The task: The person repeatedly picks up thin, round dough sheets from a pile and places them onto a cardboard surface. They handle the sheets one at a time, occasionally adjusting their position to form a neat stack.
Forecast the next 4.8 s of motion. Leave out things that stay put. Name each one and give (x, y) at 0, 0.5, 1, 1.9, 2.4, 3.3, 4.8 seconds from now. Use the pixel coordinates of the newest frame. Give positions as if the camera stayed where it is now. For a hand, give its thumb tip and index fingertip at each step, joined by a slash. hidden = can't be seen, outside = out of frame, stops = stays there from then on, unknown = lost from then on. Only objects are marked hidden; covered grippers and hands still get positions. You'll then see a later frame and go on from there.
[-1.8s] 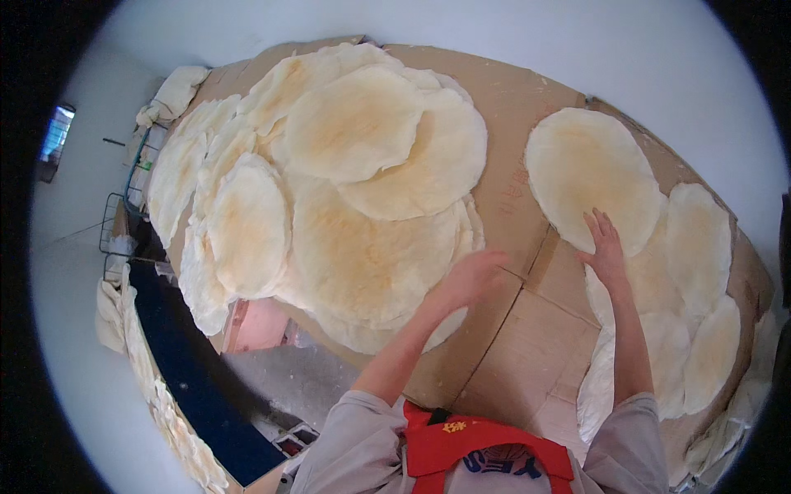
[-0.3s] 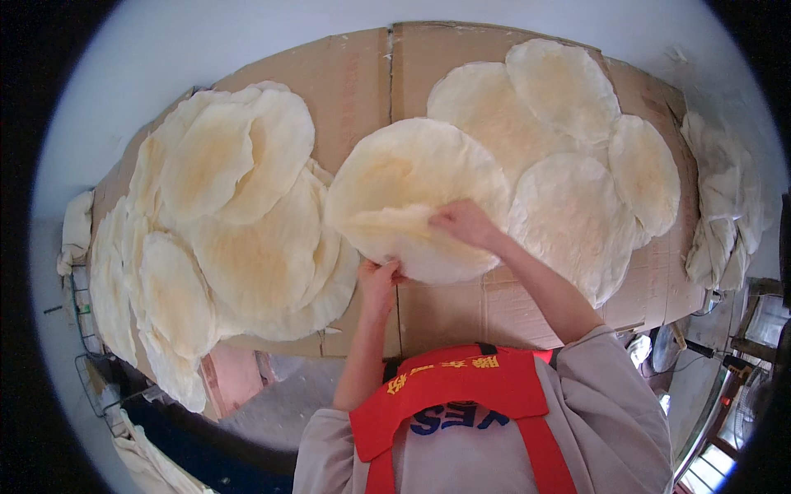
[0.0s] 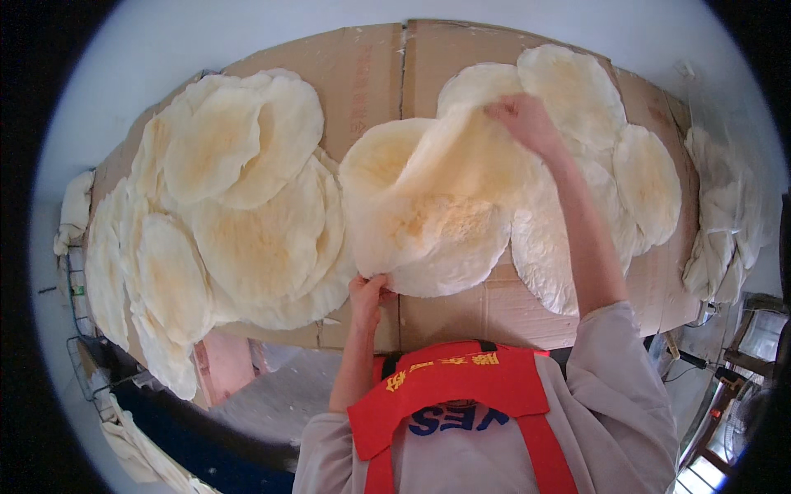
round pale dough sheet: (463, 161) (480, 21) (449, 212) (312, 236) (311, 240) stops
white dough sheet with brown speckles: (426, 235) (423, 210) (365, 192) (309, 160) stops
round pale dough sheet: (646, 183) (646, 183) (646, 183) (646, 183) (654, 182) (616, 64) (390, 233)
left hand: (383, 276)/(385, 270) (382, 279)/(384, 273) (386, 264)/(391, 250) (389, 274)/(384, 240) (387, 274)/(387, 256) (418, 241)/(419, 226) (381, 257)/(381, 257)
right hand: (489, 110)/(500, 117) outside (440, 297)/(428, 281) (588, 251)/(588, 243) (611, 198)/(620, 179) (729, 76)/(717, 71) (460, 212)/(459, 214)

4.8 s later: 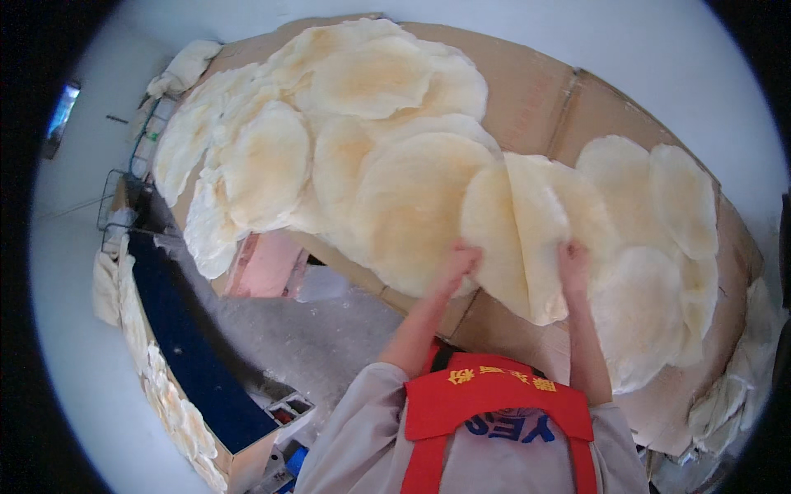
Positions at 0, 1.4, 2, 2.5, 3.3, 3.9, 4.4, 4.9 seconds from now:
round pale dough sheet: (501, 235) (435, 212) stops
round pale dough sheet: (550, 228) (662, 282) (541, 207) (464, 100) stops
round pale dough sheet: (637, 319) (637, 319) (637, 319) (637, 319) (619, 309) (640, 335) (625, 288) (602, 277)
left hand: (480, 251)/(480, 251) (474, 193)/(465, 146) (527, 150)/(518, 156) (443, 188)/(449, 174) (553, 270)/(553, 262) (558, 305)/(567, 271) (541, 275)/(541, 266) (547, 262)/(551, 267)
right hand: (562, 248)/(559, 250) (714, 237)/(711, 230) (691, 229)/(697, 191) (657, 307)/(674, 296) (658, 293)/(673, 289) (640, 378)/(640, 372) (670, 261)/(686, 235) (556, 292)/(579, 264)

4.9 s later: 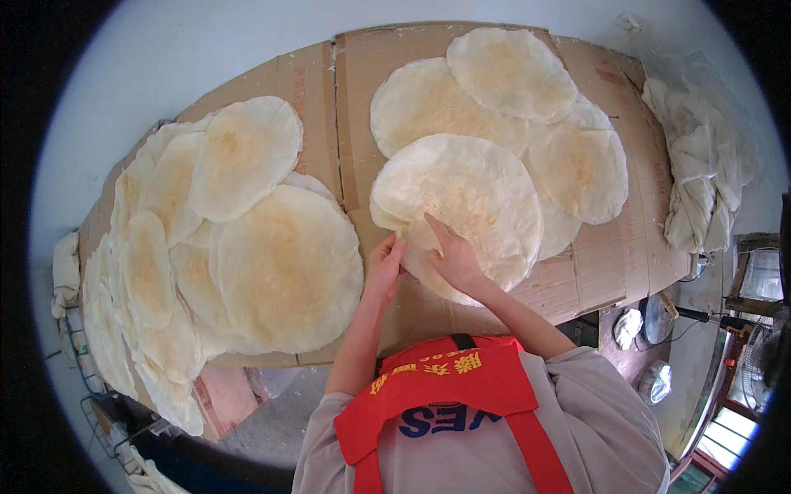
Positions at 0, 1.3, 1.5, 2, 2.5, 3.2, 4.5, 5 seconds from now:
round pale dough sheet: (457, 212) (434, 213) (321, 177) (241, 161) (182, 131) (197, 145) stops
round pale dough sheet: hidden hidden hidden (244, 185) (252, 157) stops
round pale dough sheet: (510, 74) (510, 74) (510, 74) (510, 74) (510, 74) (514, 72) (392, 289) (397, 289)
left hand: (401, 237)/(411, 236) (384, 217)/(378, 195) (241, 171)/(236, 149) (187, 163)/(181, 157) (144, 171)/(137, 174) (391, 276)/(398, 259) (334, 293)/(344, 287) (328, 281)/(353, 284)
right hand: (429, 256)/(431, 215) (454, 245)/(443, 222) (530, 170)/(522, 153) (522, 170)/(515, 159) (530, 172)/(525, 163) (516, 126)/(520, 109) (394, 272)/(399, 235) (368, 307)/(370, 284)

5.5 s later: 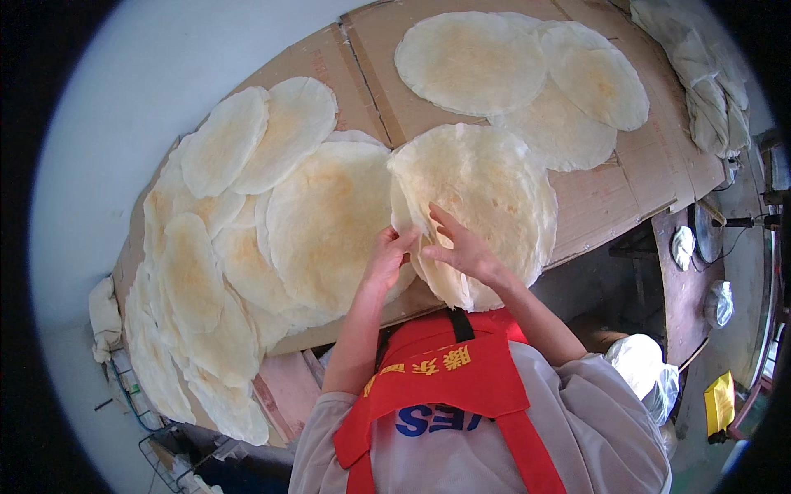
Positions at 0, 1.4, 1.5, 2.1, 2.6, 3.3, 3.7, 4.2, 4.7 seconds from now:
round pale dough sheet: (472, 210) (125, 246) (133, 249) (144, 277) (144, 277) hidden hidden hidden hidden
round golden dough sheet: hidden (450, 153) (429, 157) (90, 229) (133, 236) hidden hidden hidden hidden
dough sheet with browned patch: (597, 82) (597, 82) (597, 82) (597, 82) (597, 82) (597, 82) (595, 80) (593, 26) (590, 51)
left hand: (415, 226)/(419, 223) (130, 248)/(130, 246) (148, 248)/(148, 247) (176, 316)/(169, 309) (198, 349)/(191, 341) (462, 138)/(451, 134) (447, 103)/(449, 108) (471, 117)/(474, 124) (469, 134)/(483, 135)
right hand: (434, 241)/(435, 213) (550, 110)/(579, 98) (526, 99)/(559, 87) (100, 154)/(106, 142) (255, 179)/(258, 176) (609, 161)/(606, 156) (567, 114)/(568, 100) (625, 35)/(628, 37) (666, 19)/(660, 20)

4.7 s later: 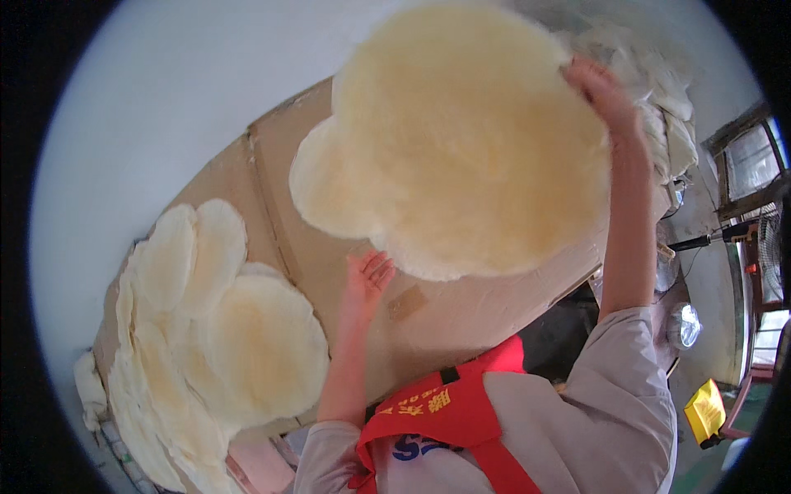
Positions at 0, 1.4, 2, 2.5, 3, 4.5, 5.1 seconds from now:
dough sheet with browned patch: (470, 142) (520, 214) (580, 229) (643, 205) hidden (229, 273) (229, 273)
round pale dough sheet: hidden (406, 270) (438, 255) (403, 268) (123, 377) (152, 379) (152, 379)
round pale dough sheet: hidden hidden (398, 321) (363, 331) hidden (226, 459) (168, 400)
left hand: (356, 258)/(374, 251) (354, 305)/(351, 297) (363, 279)/(363, 283) (326, 282)/(320, 269) (76, 369)/(72, 357) (176, 488)/(164, 479) (150, 454)/(147, 452)
right hand: (559, 73)/(553, 77) (596, 181)/(596, 182) (637, 165)/(632, 164) (711, 193)/(703, 187) unknown

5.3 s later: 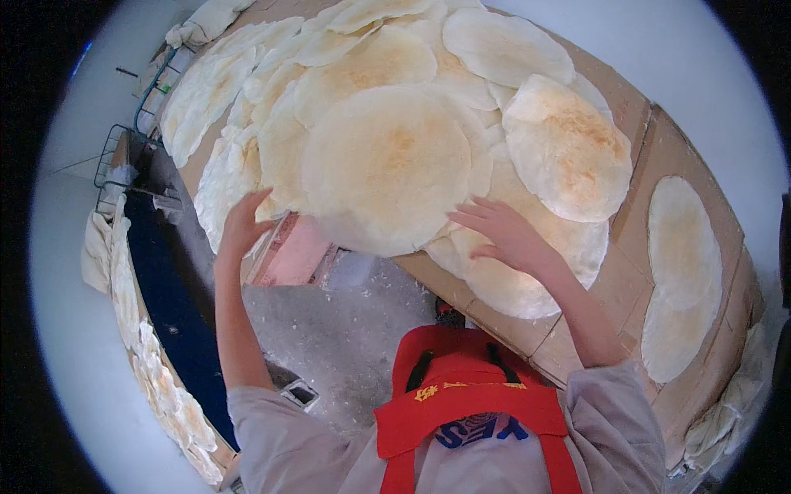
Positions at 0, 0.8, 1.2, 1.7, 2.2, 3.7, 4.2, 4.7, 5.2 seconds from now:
layered round dough sheets: (681, 241) (681, 241) (684, 238) (739, 213) (632, 299) (606, 303) (615, 307) (636, 312) (606, 209)
left hand: (275, 218)/(275, 191) (642, 260)/(638, 266) (665, 259)/(662, 265) (662, 236)/(650, 213) (589, 288)/(588, 286) (561, 281)/(568, 284) (586, 282)/(587, 281) (645, 310)/(652, 294) (590, 157)/(580, 142)
right hand: (480, 240)/(463, 213) (654, 365)/(654, 358) (670, 291)/(682, 280) (779, 268)/(778, 264) (683, 256)/(691, 231) (687, 299)/(687, 289) (586, 320)/(590, 300) (695, 303)/(718, 275) (698, 224)/(701, 213)

